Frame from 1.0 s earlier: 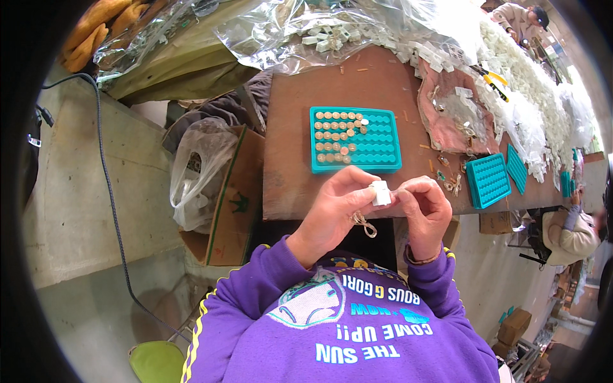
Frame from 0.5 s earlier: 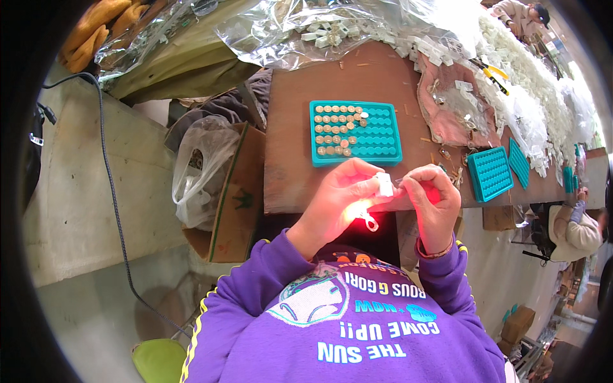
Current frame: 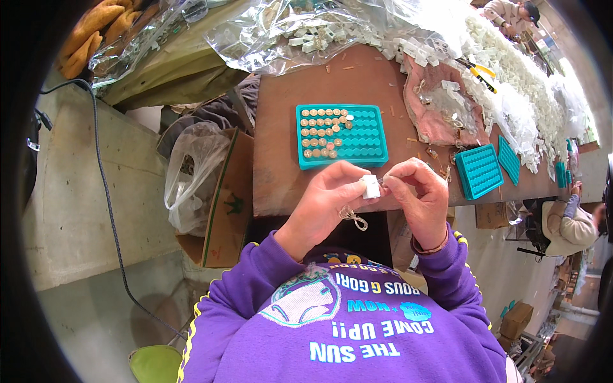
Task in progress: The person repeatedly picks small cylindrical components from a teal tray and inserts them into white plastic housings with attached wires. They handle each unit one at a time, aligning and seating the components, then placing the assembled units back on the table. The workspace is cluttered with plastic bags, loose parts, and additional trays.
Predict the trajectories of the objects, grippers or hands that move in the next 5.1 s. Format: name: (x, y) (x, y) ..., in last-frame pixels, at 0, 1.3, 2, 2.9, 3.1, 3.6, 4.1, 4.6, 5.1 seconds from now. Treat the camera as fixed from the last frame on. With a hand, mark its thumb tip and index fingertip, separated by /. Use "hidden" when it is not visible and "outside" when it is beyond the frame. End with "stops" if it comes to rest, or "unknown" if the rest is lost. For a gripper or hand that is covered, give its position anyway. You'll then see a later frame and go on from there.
left hand: (361, 184)/(367, 179) (357, 180)/(370, 180) (358, 180)/(372, 179) (362, 181)/(374, 178) (361, 180)/(371, 178) (365, 181)/(375, 179) (362, 182)/(373, 180) (366, 179)/(377, 177) (304, 55)/(311, 28)
right hand: (387, 181)/(387, 179) (380, 182)/(385, 182) (383, 181)/(384, 183) (381, 187)/(385, 185) (382, 186)/(388, 184) (384, 187)/(387, 184) (384, 187)/(387, 186) (385, 186)/(388, 184) (436, 205)/(437, 203)

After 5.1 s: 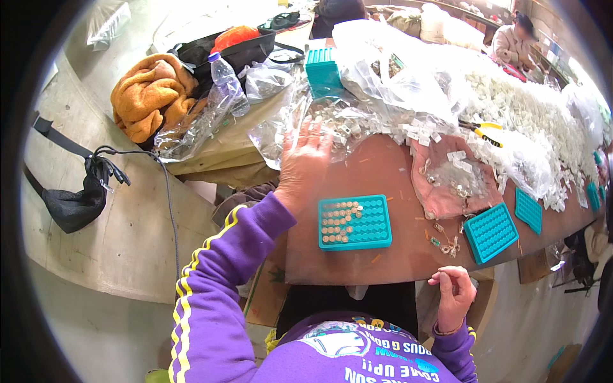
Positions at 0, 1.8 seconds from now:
clear plastic bag of white housings: (321, 123) (329, 107)
left hand: (325, 155)/(326, 131) (272, 86)/(277, 83)
right hand: (441, 273)/(442, 272) (379, 80)/(371, 85)

